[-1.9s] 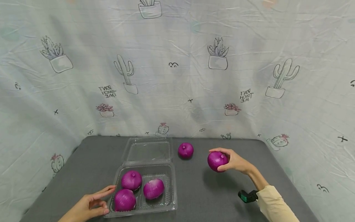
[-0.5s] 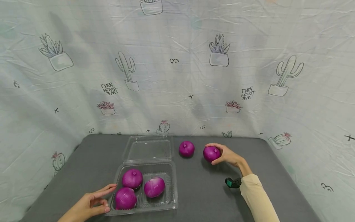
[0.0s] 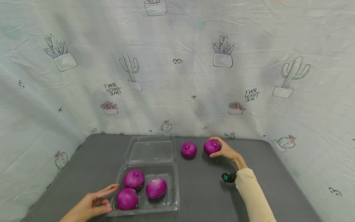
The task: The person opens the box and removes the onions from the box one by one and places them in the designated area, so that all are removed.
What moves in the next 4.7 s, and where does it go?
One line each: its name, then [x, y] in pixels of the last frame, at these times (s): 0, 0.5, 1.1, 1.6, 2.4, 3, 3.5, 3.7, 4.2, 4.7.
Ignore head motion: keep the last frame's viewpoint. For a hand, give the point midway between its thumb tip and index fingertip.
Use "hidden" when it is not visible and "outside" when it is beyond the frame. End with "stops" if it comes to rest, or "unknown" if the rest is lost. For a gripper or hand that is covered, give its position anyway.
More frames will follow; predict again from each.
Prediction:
right hand: [208, 149] [206, 146] [204, 148] [203, 147] [204, 149] [205, 150] [210, 152] [210, 151] [210, 151] [216, 150]

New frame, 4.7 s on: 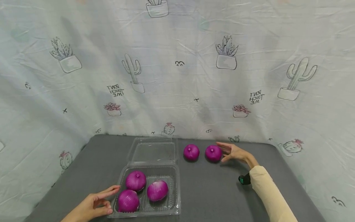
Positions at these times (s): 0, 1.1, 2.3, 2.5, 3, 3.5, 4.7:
right hand: [219, 153] [205, 167] [167, 193] [166, 189] [163, 183] [155, 186] [152, 195]

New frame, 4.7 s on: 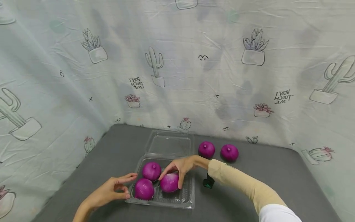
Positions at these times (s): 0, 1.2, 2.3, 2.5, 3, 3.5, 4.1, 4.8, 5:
purple onion with a pale base: [170, 183] [199, 168] [218, 175] [219, 176] [220, 176] [227, 176] [253, 177] [263, 167] [264, 163]
right hand: [167, 186] [195, 171] [215, 177] [216, 176] [217, 176] [223, 178] [247, 180] [258, 169] [259, 164]

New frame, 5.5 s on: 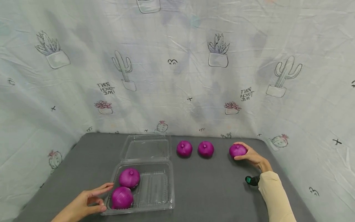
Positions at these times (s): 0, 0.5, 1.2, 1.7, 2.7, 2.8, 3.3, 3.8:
purple onion with a pale base: [238, 151] [233, 151] stops

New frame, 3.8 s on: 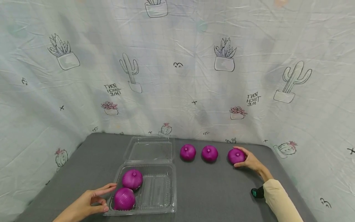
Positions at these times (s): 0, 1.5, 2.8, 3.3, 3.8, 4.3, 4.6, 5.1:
right hand: [233, 157] [237, 156] [215, 178] [187, 197] [160, 187] [132, 182] [127, 178] [129, 174]

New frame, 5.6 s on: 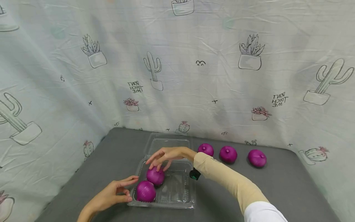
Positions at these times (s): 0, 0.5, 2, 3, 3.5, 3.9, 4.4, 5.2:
purple onion: [155, 176] [162, 177] [172, 193] [191, 184] [206, 185] [220, 195] [229, 212] [220, 200]
right hand: [149, 165] [157, 170] [165, 198] [182, 191] [196, 188] [210, 196] [220, 212] [211, 201]

